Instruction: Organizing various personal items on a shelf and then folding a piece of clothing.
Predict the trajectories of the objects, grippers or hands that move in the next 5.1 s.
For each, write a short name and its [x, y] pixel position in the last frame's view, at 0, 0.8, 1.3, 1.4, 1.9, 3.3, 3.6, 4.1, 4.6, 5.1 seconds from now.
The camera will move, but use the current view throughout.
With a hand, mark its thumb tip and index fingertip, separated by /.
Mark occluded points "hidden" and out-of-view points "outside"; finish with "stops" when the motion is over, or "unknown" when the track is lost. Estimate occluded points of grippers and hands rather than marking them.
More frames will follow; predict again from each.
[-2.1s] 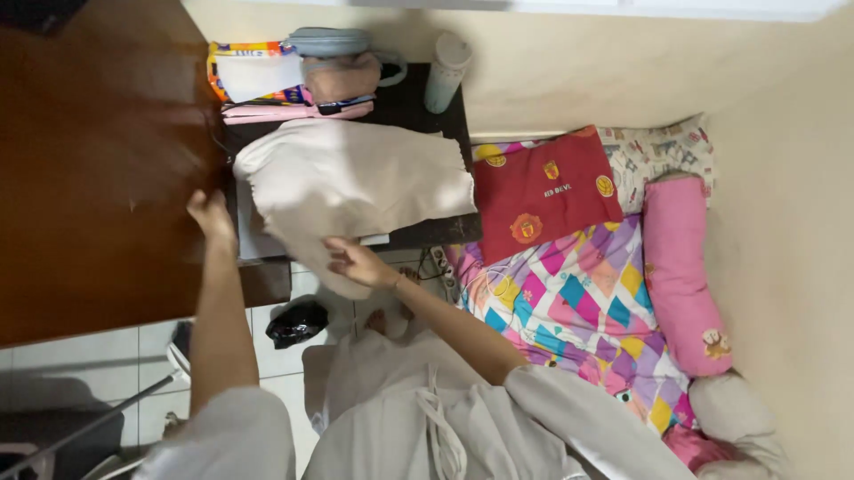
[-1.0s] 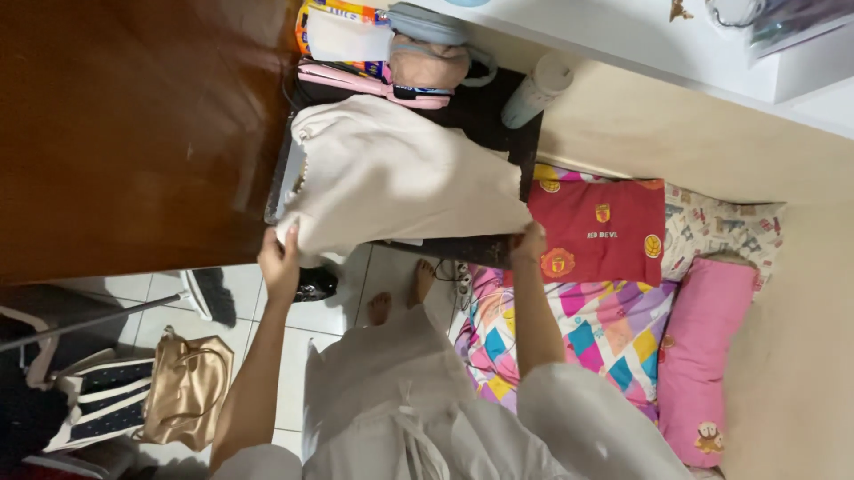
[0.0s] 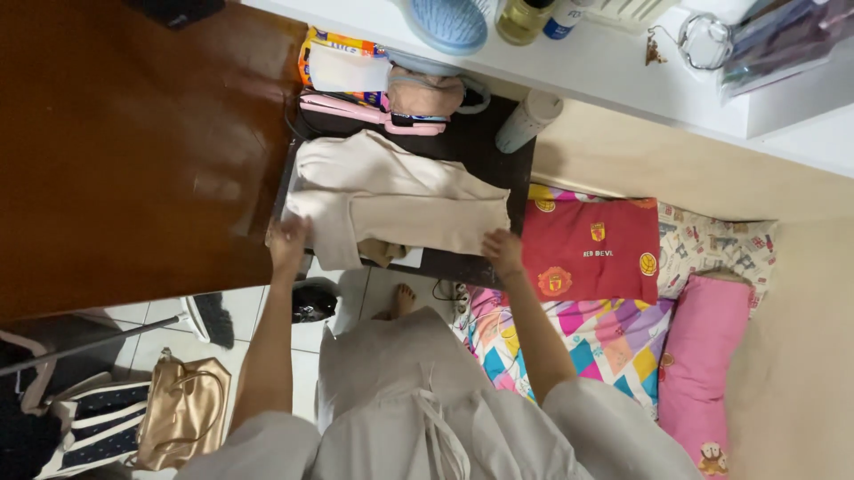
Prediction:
cream knit top: [396, 200] [386, 205] [392, 201] [393, 202] [387, 207] [392, 211] [393, 210] [400, 220] [405, 213] [397, 210]
left hand: [310, 222]/[298, 221] [291, 206]/[320, 194] [297, 212]/[317, 202] [300, 220]/[314, 211] [296, 228]/[280, 209] [291, 215]/[281, 206] [314, 173]/[308, 164] [362, 166]/[354, 133] [374, 174]/[361, 166] [300, 147]/[302, 136]
right hand: [499, 229]/[494, 226] [408, 272]/[411, 250] [489, 245]/[491, 225] [487, 239]/[490, 225] [494, 236]/[495, 229] [508, 248]/[518, 238] [501, 221]/[502, 208] [485, 220]/[487, 189] [495, 213]/[494, 206] [509, 215]/[510, 211]

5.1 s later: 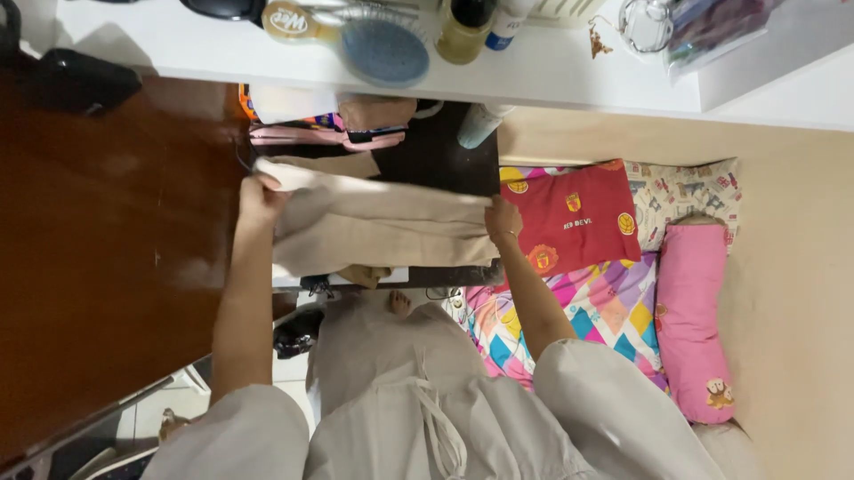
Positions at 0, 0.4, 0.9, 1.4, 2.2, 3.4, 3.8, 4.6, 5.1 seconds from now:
cream knit top: [380, 223] [379, 244] [387, 245] [386, 244] [385, 239] [379, 246] [382, 248] [376, 243] [344, 239]
left hand: [270, 177]/[270, 166] [280, 275]/[276, 263] [318, 211]/[325, 195] [293, 229]/[269, 207] [334, 277]/[318, 226] [307, 272]/[288, 231] [293, 226]/[286, 225] [360, 265]/[372, 241] [380, 222]/[398, 221]
right hand: [492, 207]/[492, 202] [491, 252]/[479, 229] [487, 222]/[481, 214] [490, 230]/[493, 217] [468, 214]/[458, 212] [479, 221]/[478, 215] [501, 233]/[501, 217] [460, 233]/[491, 242] [407, 239]/[409, 226]

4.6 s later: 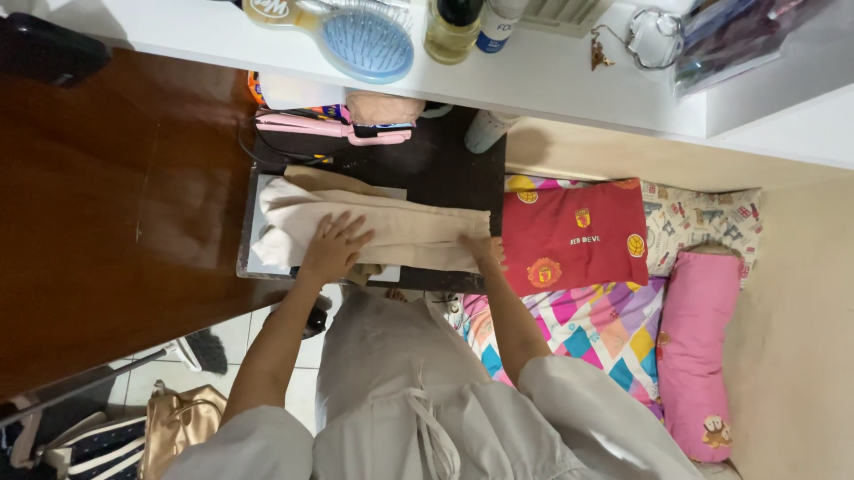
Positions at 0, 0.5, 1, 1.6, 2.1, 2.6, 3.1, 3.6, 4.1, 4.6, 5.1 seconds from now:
cream knit top: [378, 229] [345, 221] [334, 209] [331, 211] [356, 223] [441, 256] [466, 231] [467, 226] [470, 228] hidden hidden
tan folded garment: [328, 181] [328, 181] [328, 181] [328, 181] [328, 181] [328, 181] [328, 181] [376, 226] [444, 183] [514, 263] [535, 247]
left hand: [359, 250]/[373, 227] [382, 207]/[401, 208] [300, 191]/[297, 193] [303, 217]/[300, 212] [323, 205]/[349, 204] [434, 238]/[433, 230] [425, 247]/[420, 219] [354, 242]/[362, 223] [360, 198]/[367, 166] [439, 210]/[429, 203] [484, 243]/[486, 210]
right hand: [465, 227]/[496, 239] [409, 227]/[412, 214] [413, 228]/[412, 216] [351, 228]/[355, 207] [350, 297]/[345, 258] [469, 256]/[467, 241] [476, 254]/[490, 233] [481, 248]/[489, 236] [470, 219]/[478, 199] [496, 250]/[490, 235] [509, 229]/[524, 217]

